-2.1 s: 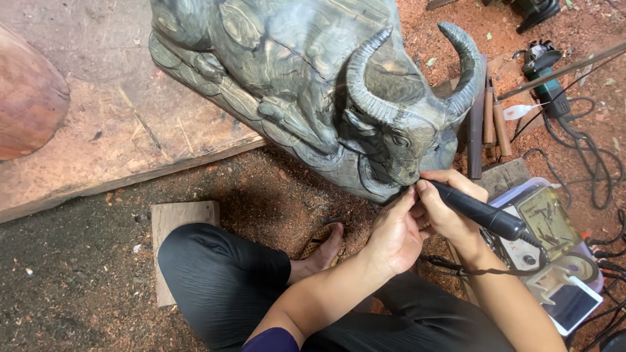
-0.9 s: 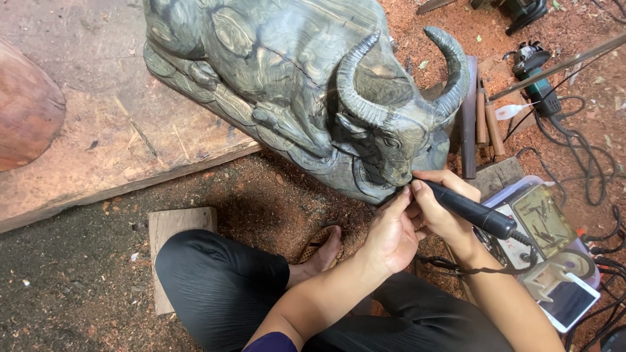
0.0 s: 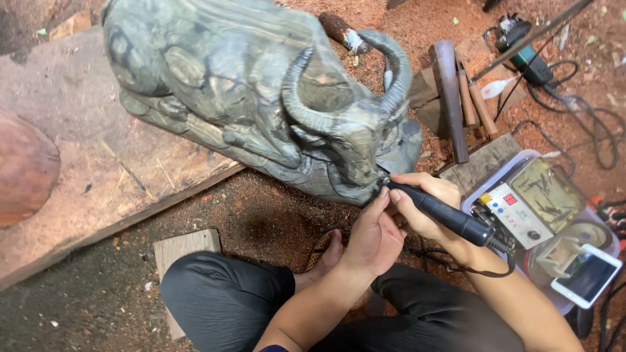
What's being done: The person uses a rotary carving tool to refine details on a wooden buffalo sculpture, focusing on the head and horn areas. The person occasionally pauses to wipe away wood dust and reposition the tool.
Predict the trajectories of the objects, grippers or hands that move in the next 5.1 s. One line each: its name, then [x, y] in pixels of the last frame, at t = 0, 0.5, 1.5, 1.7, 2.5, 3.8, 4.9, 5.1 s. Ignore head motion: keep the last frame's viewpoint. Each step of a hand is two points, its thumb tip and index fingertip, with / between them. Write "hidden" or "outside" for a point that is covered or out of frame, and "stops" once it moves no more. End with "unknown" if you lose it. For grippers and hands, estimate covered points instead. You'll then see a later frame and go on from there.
black rotary carving tool: [438, 210] [461, 242] [362, 256] [349, 250] [329, 221] [491, 197] [458, 139] [491, 180]
wooden buffalo sculpture: [266, 100] [266, 100] [266, 100] [266, 100] [266, 100] [266, 100] [271, 116] [273, 115]
left hand: [389, 183]/[399, 188] [418, 196]/[435, 188] [334, 220]/[351, 219] [325, 216]/[342, 215] [314, 195]/[332, 191] [136, 163]/[151, 161] [94, 143]/[85, 132] [219, 220]/[236, 210]
right hand: [394, 185]/[391, 176] [424, 233]/[420, 197] [354, 298]/[354, 244] [333, 282]/[332, 248] [312, 252]/[311, 216] [470, 214]/[484, 202] [454, 144]/[466, 129] [486, 189]/[496, 168]

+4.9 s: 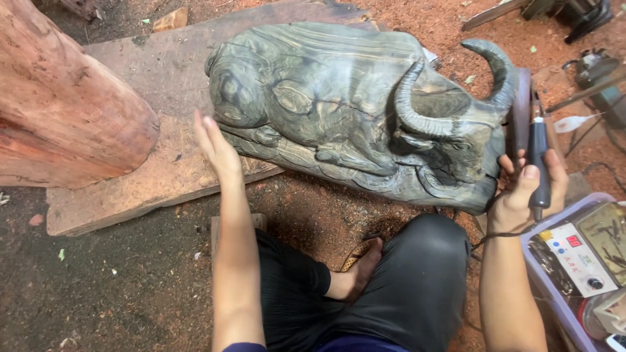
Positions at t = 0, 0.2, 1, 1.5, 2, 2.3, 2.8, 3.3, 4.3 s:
black rotary carving tool: [539, 164] [576, 209] [451, 207] [483, 235] [521, 269] [529, 279] [470, 225] [443, 194] [441, 192]
left hand: [206, 119]/[195, 110] [306, 201]/[320, 195] [426, 178]/[441, 176] [300, 266]/[323, 276] [174, 327]/[234, 324] outside/[259, 340] [434, 205]/[455, 198] [417, 172]/[433, 168] [414, 171]/[433, 168]
right hand: [535, 169]/[550, 156] [569, 216]/[583, 197] [446, 222]/[455, 194] [492, 269]/[497, 242] [527, 289]/[533, 272] [534, 307]/[543, 285] [477, 243]/[473, 221] [447, 205]/[445, 188] [443, 198]/[440, 184]

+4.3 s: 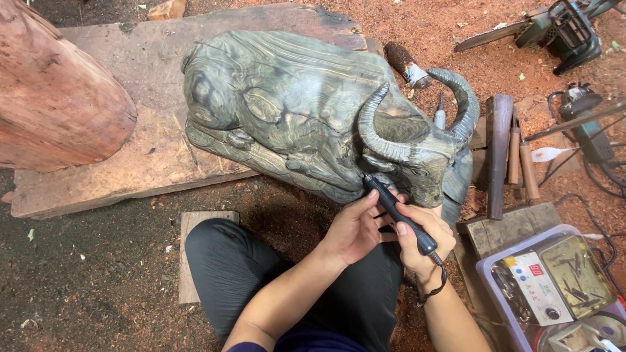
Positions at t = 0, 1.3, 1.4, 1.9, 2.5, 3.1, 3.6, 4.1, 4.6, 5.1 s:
black rotary carving tool: [400, 215] [397, 217] [398, 217] [404, 229] [386, 206] [385, 206] [385, 210] [386, 217] [385, 222] [390, 235]
left hand: [377, 191]/[398, 190] [374, 190]/[395, 188] [375, 191]/[396, 189] [384, 203]/[400, 205] [372, 181]/[395, 180] [370, 177]/[395, 179] [372, 183]/[393, 184] [371, 191]/[393, 189] [372, 197]/[395, 192] [376, 209]/[398, 204]
right hand: [399, 222]/[399, 208] [387, 223]/[391, 210] [388, 222]/[391, 210] [398, 240]/[401, 226] [376, 218]/[385, 202] [373, 213]/[381, 198] [371, 217]/[378, 203] [369, 225]/[376, 211] [371, 230]/[377, 216] [379, 244]/[384, 230]

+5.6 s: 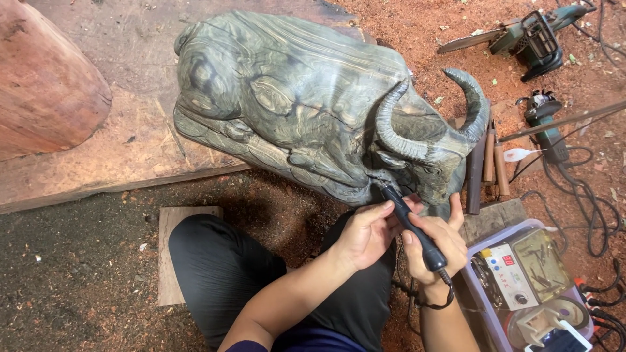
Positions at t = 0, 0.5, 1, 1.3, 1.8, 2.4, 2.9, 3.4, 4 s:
black rotary carving tool: [414, 227] [411, 221] [412, 221] [412, 221] [414, 222] [417, 224] [417, 226] [401, 244] [378, 212]
left hand: [392, 205]/[410, 202] [390, 198]/[408, 196] [392, 198]/[409, 196] [391, 198]/[408, 196] [393, 198]/[411, 197] [399, 197]/[409, 199] [402, 200]/[416, 202] [392, 213]/[418, 211] [387, 192]/[367, 206]
right hand: [407, 231]/[410, 221] [401, 223]/[407, 213] [404, 222]/[408, 214] [404, 221]/[407, 212] [406, 220]/[408, 213] [407, 220]/[410, 213] [410, 223]/[413, 217] [375, 261]/[401, 231] [343, 210]/[352, 220]

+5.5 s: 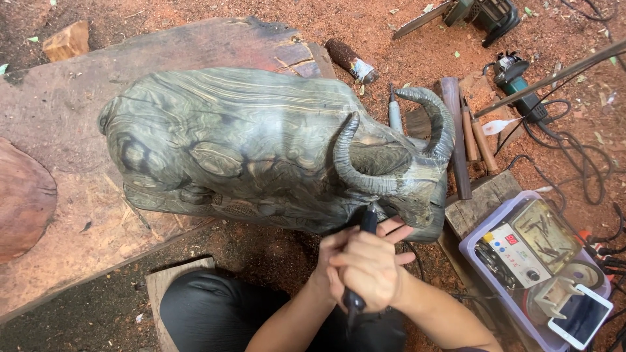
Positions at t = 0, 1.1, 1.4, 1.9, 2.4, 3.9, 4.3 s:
black rotary carving tool: [362, 256] [356, 252] [360, 250] [351, 249] [355, 269] [382, 255] [377, 242]
left hand: [352, 235]/[344, 241] [321, 258]/[336, 265] [328, 250]/[340, 255] [322, 251]/[332, 252] [346, 238]/[390, 231] [375, 223]/[395, 232] [364, 223]/[363, 229]
right hand: [328, 269]/[339, 276] [414, 287]/[416, 284] [418, 320]/[412, 331] outside outside/[302, 342] [381, 291]/[376, 279] [413, 250]/[416, 226]

